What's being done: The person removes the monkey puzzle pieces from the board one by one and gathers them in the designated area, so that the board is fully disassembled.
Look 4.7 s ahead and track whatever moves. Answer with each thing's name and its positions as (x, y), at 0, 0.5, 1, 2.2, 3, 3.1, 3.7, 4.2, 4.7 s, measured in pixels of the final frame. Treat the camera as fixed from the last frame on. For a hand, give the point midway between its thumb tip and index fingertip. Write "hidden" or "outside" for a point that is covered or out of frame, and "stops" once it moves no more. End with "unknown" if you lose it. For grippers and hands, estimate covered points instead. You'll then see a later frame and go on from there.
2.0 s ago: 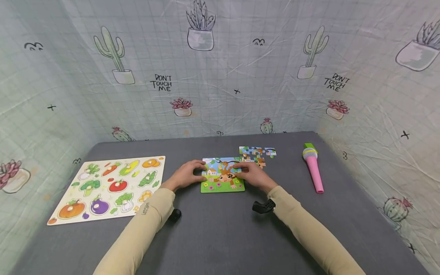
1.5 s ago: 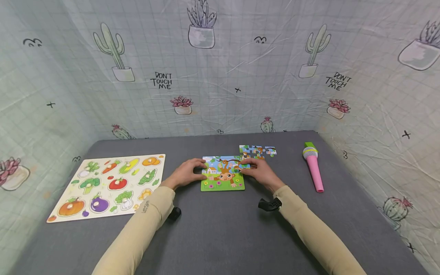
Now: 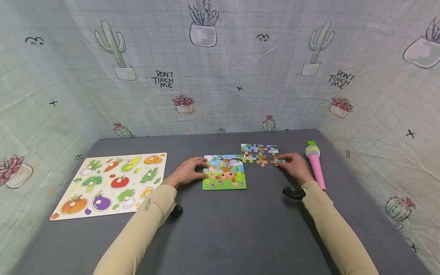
right hand: (276, 161) (277, 163) (278, 162) (231, 165) (209, 182) stops

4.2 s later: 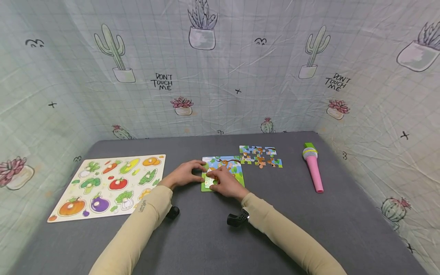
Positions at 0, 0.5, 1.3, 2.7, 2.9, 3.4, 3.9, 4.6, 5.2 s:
green jigsaw corner piece with flowers: (209, 182) (209, 181) (209, 179) (249, 173) stops
right hand: (207, 182) (207, 184) (209, 180) (248, 172) (248, 173) (248, 176) (247, 175) (247, 173) (227, 175)

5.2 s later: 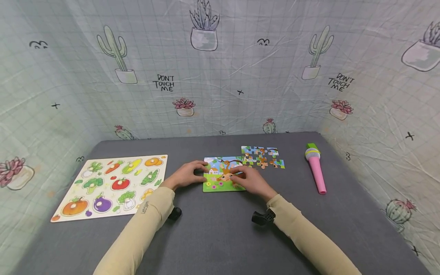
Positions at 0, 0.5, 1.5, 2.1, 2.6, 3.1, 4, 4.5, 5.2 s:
green jigsaw edge piece with pink flower: (224, 184) (224, 184) (223, 184) (224, 184) (224, 183) (224, 182) (229, 175) (258, 172) (264, 174)
right hand: (229, 176) (224, 181) (221, 185) (221, 185) (221, 187) (221, 184) (229, 172) (254, 170) (264, 172)

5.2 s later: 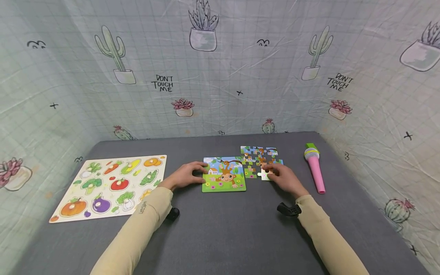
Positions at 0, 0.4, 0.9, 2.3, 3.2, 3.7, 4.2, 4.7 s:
right hand: (264, 172) (263, 174) (264, 177) (236, 179) (233, 186) stops

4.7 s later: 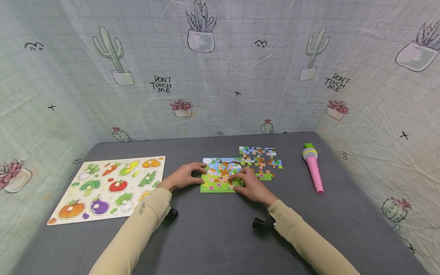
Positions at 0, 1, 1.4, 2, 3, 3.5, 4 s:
green jigsaw corner piece with orange patch: (236, 183) (237, 180) (258, 177) (282, 177) stops
right hand: (230, 185) (231, 182) (253, 177) (280, 175) stops

